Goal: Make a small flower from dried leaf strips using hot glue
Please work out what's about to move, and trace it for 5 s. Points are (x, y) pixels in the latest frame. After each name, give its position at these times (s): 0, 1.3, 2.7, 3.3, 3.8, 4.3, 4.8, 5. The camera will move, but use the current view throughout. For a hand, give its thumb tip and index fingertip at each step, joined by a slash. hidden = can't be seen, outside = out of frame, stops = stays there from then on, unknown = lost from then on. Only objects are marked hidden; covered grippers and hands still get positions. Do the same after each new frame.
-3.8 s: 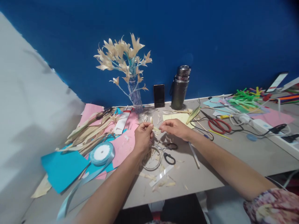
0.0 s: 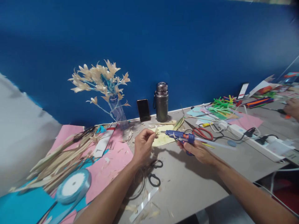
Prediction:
blue hot glue gun: (181, 137) (182, 142) (172, 152) stops
small dried leaf flower: (156, 133) (155, 131) (159, 133) (162, 136) stops
left hand: (156, 134)/(155, 136) (155, 134)/(154, 135) (162, 136)/(160, 139) (162, 135)/(159, 139) (164, 137)/(162, 141) (165, 139)/(163, 142) (164, 137)/(162, 140) (162, 137)/(161, 139)
right hand: (182, 144)/(178, 145) (182, 149)/(183, 150) (164, 135)/(164, 137) (167, 129)/(167, 130) (165, 129)/(167, 131) (163, 130)/(165, 132) (165, 132)/(166, 132) (166, 136)/(166, 135)

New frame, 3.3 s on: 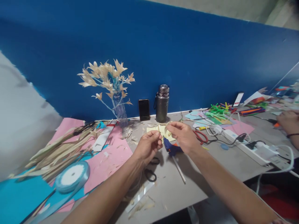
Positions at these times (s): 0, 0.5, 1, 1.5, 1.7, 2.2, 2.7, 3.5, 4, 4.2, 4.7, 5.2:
left hand: (162, 132)/(159, 136) (164, 135)/(162, 138) (165, 136)/(163, 139) (163, 135)/(161, 138) (161, 135)/(160, 137) (163, 136)/(163, 138) (163, 136)/(164, 138) (161, 136)/(161, 141) (165, 137)/(162, 143) (165, 138)/(164, 144) (167, 139)/(165, 143) (164, 140)/(163, 144)
right hand: (167, 127)/(167, 129) (165, 127)/(167, 130) (164, 128)/(165, 130) (165, 130)/(166, 130) (165, 134)/(166, 133) (166, 134)/(167, 136) (166, 134)/(167, 137) (166, 135)/(166, 138) (165, 138)/(164, 136) (166, 138)/(164, 135) (166, 138)/(166, 139) (165, 139)/(165, 140)

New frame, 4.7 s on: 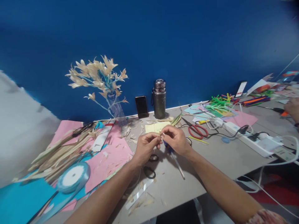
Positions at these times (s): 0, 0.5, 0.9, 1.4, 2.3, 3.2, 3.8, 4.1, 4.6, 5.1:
small dried leaf flower: (161, 135) (159, 135) (160, 135) (161, 137) (136, 164) (125, 173) (131, 161) (129, 166) (130, 163) (129, 161)
left hand: (163, 137)/(162, 141) (160, 138)/(160, 142) (161, 138)/(162, 142) (161, 138)/(162, 141) (135, 167)/(134, 167) (128, 178)/(124, 178) (132, 167)/(129, 163) (130, 169)/(128, 167) (130, 167)/(128, 164) (129, 167)/(127, 163)
right hand: (162, 136)/(163, 137) (162, 137)/(161, 137) (162, 138)/(163, 133) (163, 137)/(165, 132) (137, 174)/(140, 172) (124, 182)/(130, 179) (132, 162)/(135, 165) (130, 164)/(136, 169) (138, 154)/(135, 161) (136, 152)/(138, 159)

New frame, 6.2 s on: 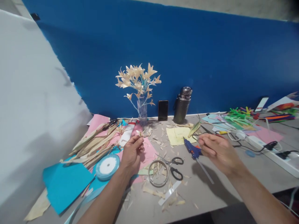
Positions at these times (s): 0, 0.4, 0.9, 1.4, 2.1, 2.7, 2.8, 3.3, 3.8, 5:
small dried leaf flower: (141, 134) (143, 134) (144, 135) (146, 135) (149, 141) (149, 141) (151, 141) (157, 146) (161, 147) (168, 134)
dried leaf petal: (168, 126) (168, 126) (168, 125) (162, 137) (155, 146) (156, 150) (156, 146) (160, 145) (164, 146) hidden
left hand: (145, 139)/(140, 138) (147, 140)/(142, 141) (147, 140)/(143, 142) (151, 142)/(146, 144) (153, 146)/(147, 145) (152, 146)/(147, 145) (154, 146)/(148, 146) (159, 150)/(154, 150) (163, 153)/(156, 153) (171, 136)/(164, 134)
right hand: (202, 137)/(199, 140) (178, 109)/(179, 118) (168, 124)/(169, 122) (164, 138)/(164, 135) (158, 145)/(157, 149) (161, 149)/(159, 151) (160, 151)/(160, 147) (161, 155)/(162, 157) (162, 156)/(164, 157) (205, 152)/(197, 147)

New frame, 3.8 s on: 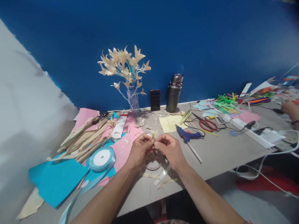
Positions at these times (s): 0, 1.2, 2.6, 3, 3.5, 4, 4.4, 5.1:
blue hot glue gun: (185, 135) (184, 135) (194, 130) (193, 129) (194, 130) (190, 129) (187, 129) (192, 137)
small dried leaf flower: (154, 135) (161, 122) (175, 120) (172, 121) (172, 120) (171, 120) (172, 120) (175, 125)
left hand: (156, 140)/(149, 141) (163, 124)/(157, 122) (177, 124)/(171, 122) (174, 125)/(169, 122) (173, 125)/(169, 123) (173, 124)/(168, 122) (174, 124)/(167, 123) (179, 127)/(169, 129)
right hand: (155, 143)/(157, 144) (195, 137)/(188, 133) (192, 135)/(194, 136) (192, 135)/(194, 136) (190, 135)/(194, 136) (186, 135)/(191, 135) (185, 132)/(188, 133) (178, 132)/(177, 129)

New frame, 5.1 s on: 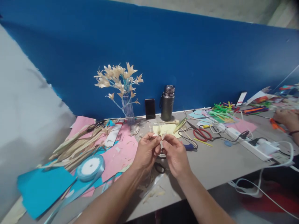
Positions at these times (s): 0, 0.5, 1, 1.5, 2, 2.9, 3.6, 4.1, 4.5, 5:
small dried leaf flower: (160, 135) (151, 148) (157, 159) (156, 157) (154, 157) (150, 153) (151, 153) (151, 154) (152, 153) (156, 153)
left hand: (162, 137)/(155, 139) (152, 149)/(150, 149) (153, 161)/(154, 160) (152, 157)/(154, 155) (149, 156)/(152, 159) (149, 160)/(145, 159) (151, 159)/(150, 157) (152, 161)/(153, 158) (153, 160)/(155, 157) (154, 160)/(153, 160)
right hand: (162, 142)/(162, 139) (171, 139)/(172, 139) (163, 152)/(160, 156) (163, 153)/(159, 159) (160, 154)/(157, 158) (156, 154)/(153, 151) (150, 158)/(150, 155) (150, 158)/(151, 156) (152, 157)/(152, 155) (159, 152)/(159, 158)

